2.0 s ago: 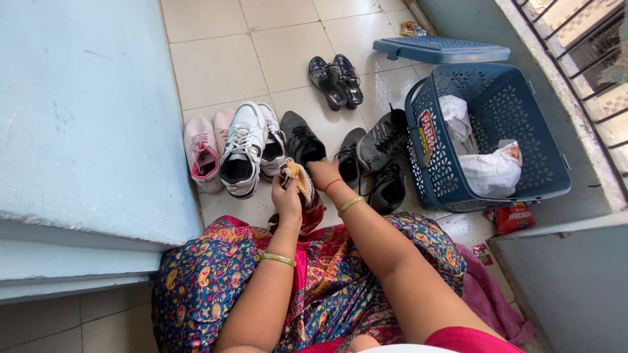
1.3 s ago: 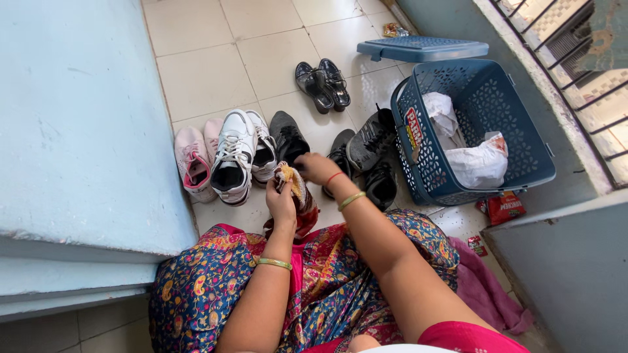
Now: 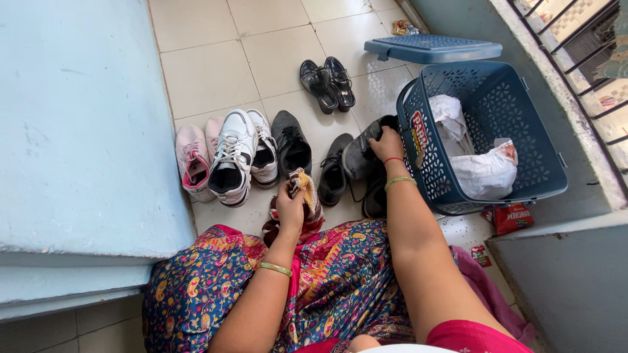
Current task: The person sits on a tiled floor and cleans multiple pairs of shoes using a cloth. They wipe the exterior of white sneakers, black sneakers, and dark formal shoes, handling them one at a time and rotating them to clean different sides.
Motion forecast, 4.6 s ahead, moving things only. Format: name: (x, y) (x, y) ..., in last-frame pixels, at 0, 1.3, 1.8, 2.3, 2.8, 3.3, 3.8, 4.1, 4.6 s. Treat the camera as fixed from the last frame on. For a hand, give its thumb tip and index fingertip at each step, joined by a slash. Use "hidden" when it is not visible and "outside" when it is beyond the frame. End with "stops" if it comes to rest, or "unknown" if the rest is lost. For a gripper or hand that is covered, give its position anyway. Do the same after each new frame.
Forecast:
dark grey striped sneaker: (367, 149) (320, 205) (297, 187) (304, 218) (308, 218) (309, 221) (295, 185) (301, 214) (331, 186)
brown, red and white patterned cloth: (304, 201) (238, 230) (300, 223) (281, 205) (278, 199) (284, 203) (303, 222) (279, 207) (313, 228)
left hand: (302, 188)/(296, 181) (225, 219)/(224, 208) (329, 240)/(325, 218) (298, 221)/(288, 196) (296, 213)/(283, 193) (308, 222)/(305, 201) (324, 235)/(305, 211) (281, 214)/(265, 191) (324, 245)/(321, 223)
right hand: (369, 140)/(383, 128) (349, 208)/(331, 205) (327, 207)/(307, 207) (313, 212)/(301, 214) (307, 215)/(297, 213) (311, 214)/(300, 212) (322, 203)/(303, 206) (315, 211)/(297, 214) (342, 195)/(324, 198)

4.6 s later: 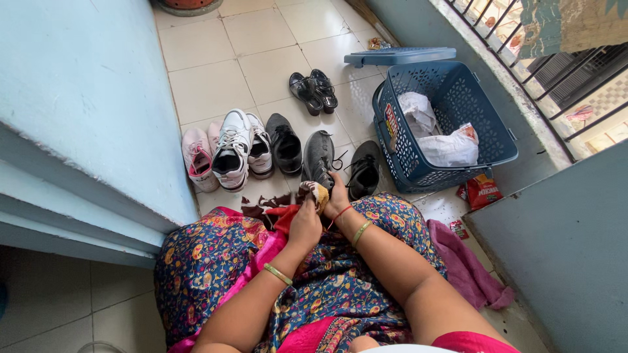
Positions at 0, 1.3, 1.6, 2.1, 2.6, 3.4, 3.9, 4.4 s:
dark grey striped sneaker: (319, 162) (310, 190) (303, 192) (309, 193) (305, 193) (295, 191) (320, 168) (321, 167)
brown, red and white patterned cloth: (305, 197) (277, 187) (261, 185) (275, 192) (264, 184) (261, 181) (290, 196) (282, 204)
left hand: (315, 211)/(311, 193) (301, 188)/(301, 174) (276, 178)/(263, 168) (300, 185)/(304, 181) (283, 178)/(274, 175) (249, 169)/(241, 157) (313, 202)/(306, 178) (312, 207)/(311, 192)
right hand: (329, 170)/(314, 174) (299, 195)/(304, 202) (289, 201)/(288, 194) (296, 198)/(295, 194) (293, 200)/(293, 198) (306, 191)/(300, 190) (331, 170)/(318, 169) (314, 186)/(324, 187)

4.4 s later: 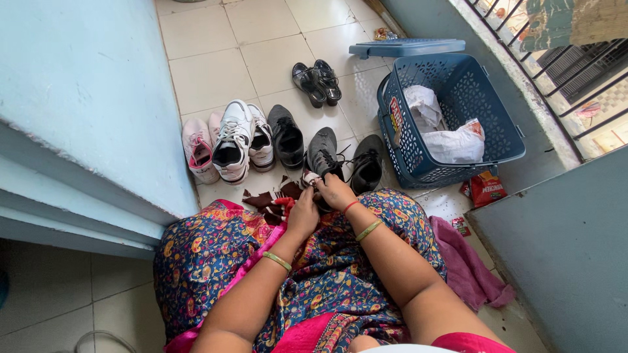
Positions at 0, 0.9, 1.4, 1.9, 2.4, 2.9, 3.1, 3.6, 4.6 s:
dark grey striped sneaker: (323, 162) (318, 165) (315, 182) (321, 183) (315, 188) (317, 174) (322, 174) (314, 182) (314, 192)
brown, red and white patterned cloth: (283, 199) (303, 174) (288, 183) (301, 167) (298, 169) (299, 168) (302, 168) (298, 165) (295, 177)
left hand: (313, 203)/(312, 187) (312, 189)/(311, 172) (287, 175)/(291, 172) (313, 188)/(311, 167) (301, 184)/(299, 174) (298, 180)/(296, 172) (305, 184)/(295, 175) (296, 182)/(286, 172) (296, 178)/(296, 171)
right hand: (316, 181)/(325, 182) (321, 172)/(315, 166) (300, 188)/(306, 191) (328, 166)/(324, 160) (319, 172)/(311, 171) (330, 162)/(318, 161) (333, 163)/(319, 161) (326, 163)/(315, 164) (301, 196)/(296, 189)

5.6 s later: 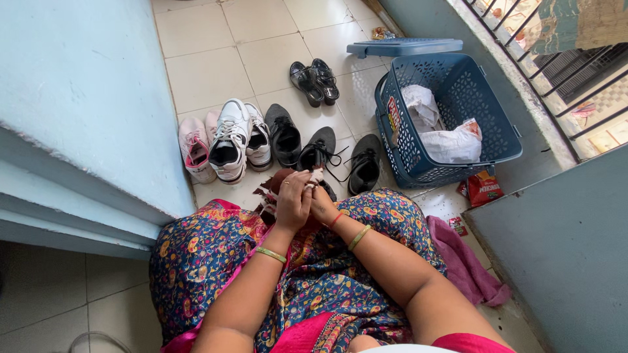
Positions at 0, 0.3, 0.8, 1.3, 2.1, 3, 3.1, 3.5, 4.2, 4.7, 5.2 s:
dark grey striped sneaker: (320, 192) (313, 190) (307, 187) (303, 189) (295, 214) (292, 201) (289, 179) (208, 184) (269, 172) (272, 165) (271, 177)
brown, red and white patterned cloth: (282, 183) (293, 174) (283, 167) (279, 177) (326, 252) (318, 243) (316, 245) (304, 235) (314, 169) (286, 188) (286, 184)
left hand: (308, 187)/(309, 176) (292, 176)/(292, 174) (281, 172)/(281, 171) (270, 171)/(272, 169) (300, 223)/(292, 184) (287, 194)/(287, 194) (282, 195)/(281, 191) (240, 182)/(251, 180) (268, 187)/(274, 188) (282, 193)/(285, 197) (269, 191)/(268, 200)
right hand: (299, 192)/(295, 186) (297, 191)/(299, 191) (298, 187)/(298, 185) (295, 185)/(304, 190) (293, 212)/(289, 200) (312, 235)/(316, 235) (311, 239)/(309, 237) (301, 227)/(299, 227) (326, 161)/(322, 150) (291, 187)/(293, 173) (293, 193)/(291, 181)

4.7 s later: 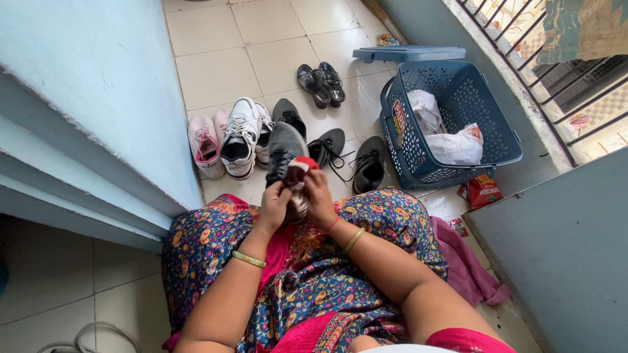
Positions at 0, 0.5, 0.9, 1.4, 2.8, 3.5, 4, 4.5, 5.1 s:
dark grey striped sneaker: (285, 160) (282, 172) (266, 149) (301, 187) (307, 175) (286, 174) (288, 163) (288, 173) (291, 178)
brown, red and white patterned cloth: (299, 181) (301, 177) (280, 201) (323, 161) (334, 171) (320, 161) (294, 179) (295, 184) (331, 165)
left hand: (293, 187)/(295, 192) (280, 186)/(278, 195) (269, 179)/(269, 187) (298, 199)/(291, 203) (281, 178)/(289, 179) (261, 174)/(282, 167) (259, 174)/(278, 166) (264, 175)/(288, 174) (258, 172)/(291, 168)
right hand: (302, 183)/(304, 169) (304, 188)/(302, 176) (289, 211)/(285, 199) (328, 162)/(330, 153) (334, 158)/(338, 150) (308, 171)/(314, 157) (297, 185)/(299, 173) (299, 190)/(300, 173) (333, 157)/(342, 138)

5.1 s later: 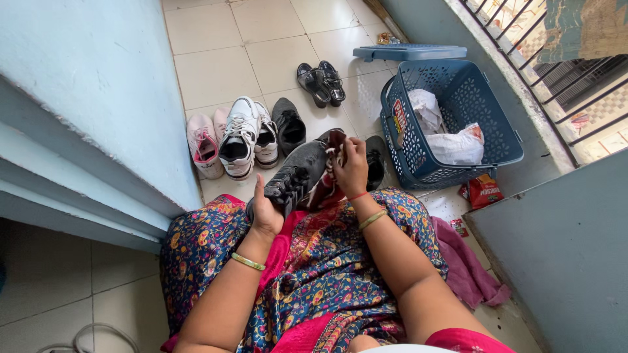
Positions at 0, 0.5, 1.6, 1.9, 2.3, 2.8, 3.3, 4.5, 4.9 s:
dark grey striped sneaker: (291, 179) (292, 173) (290, 181) (292, 175) (287, 183) (268, 161) (286, 172) (286, 175) (246, 161)
brown, red and white patterned cloth: (332, 167) (284, 191) (322, 171) (294, 180) (299, 174) (290, 174) (310, 167) (311, 168) (269, 202)
left hand: (258, 173)/(291, 169) (260, 177)/(288, 176) (268, 178)/(293, 173) (272, 181)/(294, 179) (271, 178)/(294, 173) (225, 174)/(263, 158) (251, 176)/(287, 165) (253, 176)/(288, 165) (202, 178)/(241, 159)
right hand: (334, 158)/(343, 139) (293, 195)/(287, 183) (329, 162)/(327, 146) (298, 198)/(293, 180) (306, 178)/(297, 167) (294, 196)/(282, 181) (314, 170)/(311, 154) (318, 171)/(315, 153) (279, 214)/(266, 199)

